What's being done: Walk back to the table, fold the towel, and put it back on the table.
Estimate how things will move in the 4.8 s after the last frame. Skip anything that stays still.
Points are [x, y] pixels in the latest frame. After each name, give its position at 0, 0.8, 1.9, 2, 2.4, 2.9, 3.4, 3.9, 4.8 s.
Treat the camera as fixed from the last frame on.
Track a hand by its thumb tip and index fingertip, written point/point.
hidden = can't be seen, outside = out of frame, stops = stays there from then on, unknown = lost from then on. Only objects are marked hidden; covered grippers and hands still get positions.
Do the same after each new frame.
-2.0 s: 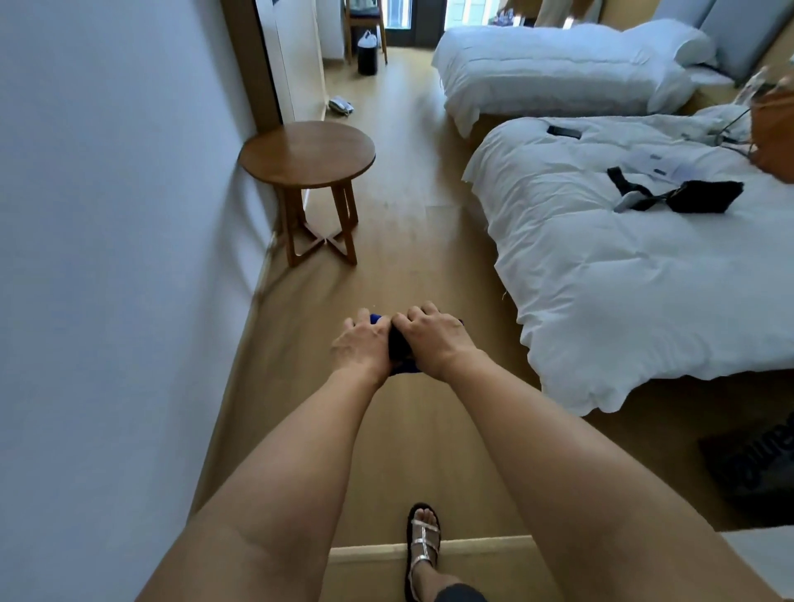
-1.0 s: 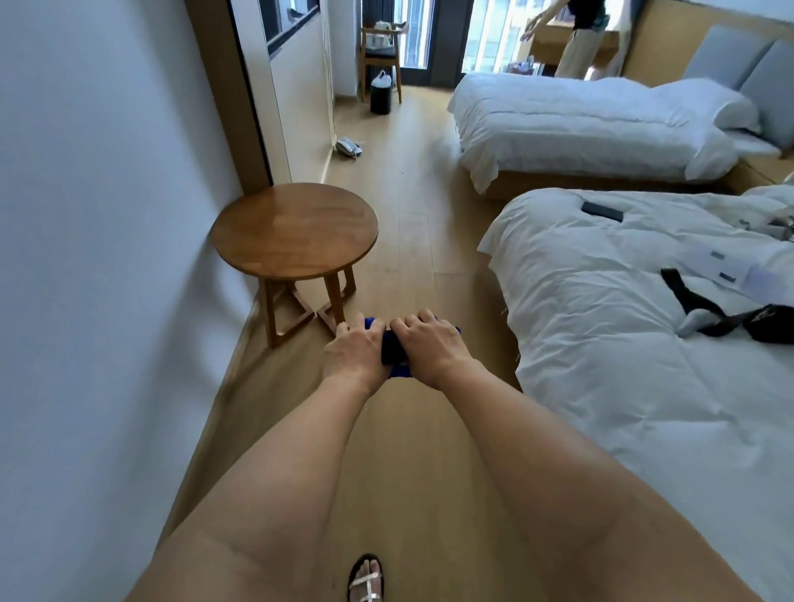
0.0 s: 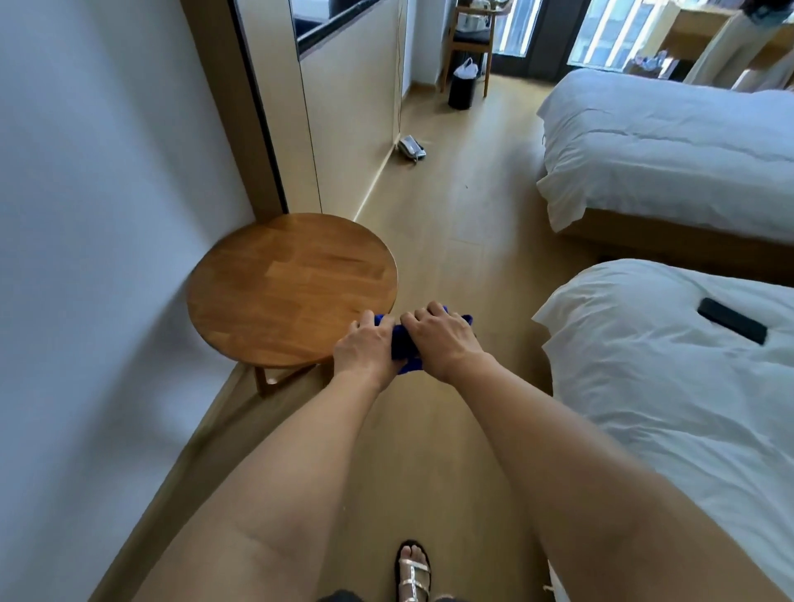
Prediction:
blue towel: [404, 344] [381, 240] [320, 208] [320, 213] [309, 239] [317, 257] [318, 261] [317, 265] [327, 245]
left hand: [404, 353]/[390, 323] [384, 247]/[367, 231] [322, 212]/[306, 209] [320, 220]/[305, 214] [313, 249]/[294, 238] [322, 254]/[304, 264] [312, 265]/[297, 276] [312, 277]/[310, 273] [285, 226]/[292, 239]
right hand: [412, 347]/[408, 320] [388, 236]/[378, 225] [323, 203]/[309, 201] [321, 210]/[309, 207] [312, 236]/[303, 234] [314, 252]/[309, 255] [315, 252]/[308, 249] [326, 261]/[325, 266] [298, 239]/[292, 251]

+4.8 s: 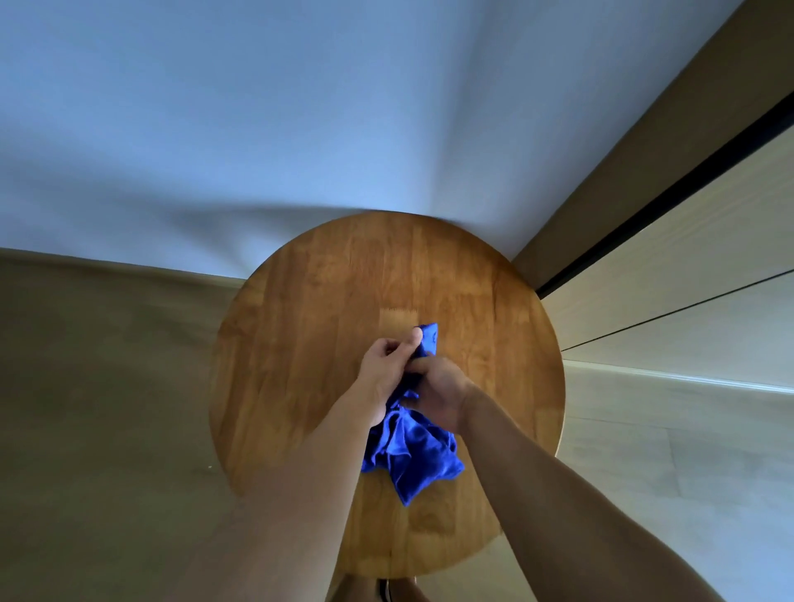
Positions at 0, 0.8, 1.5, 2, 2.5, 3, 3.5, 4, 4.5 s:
blue towel: [408, 428] [402, 359] [415, 274] [375, 379] [369, 365] [393, 335] [421, 186] [397, 410] [401, 398]
left hand: [422, 331]/[416, 349] [262, 297]/[276, 296] [228, 196]/[238, 215] [409, 268]/[413, 249] [359, 263]/[386, 264] [284, 233]/[313, 233] [263, 58]/[312, 45] [325, 422]/[351, 423] [345, 387]/[350, 379]
right hand: [403, 365]/[380, 360] [537, 308]/[539, 300] [584, 236]/[586, 228] [412, 274]/[383, 261] [460, 323]/[434, 290] [481, 246]/[483, 239] [552, 90]/[565, 75] [468, 449]/[466, 447] [456, 403]/[453, 399]

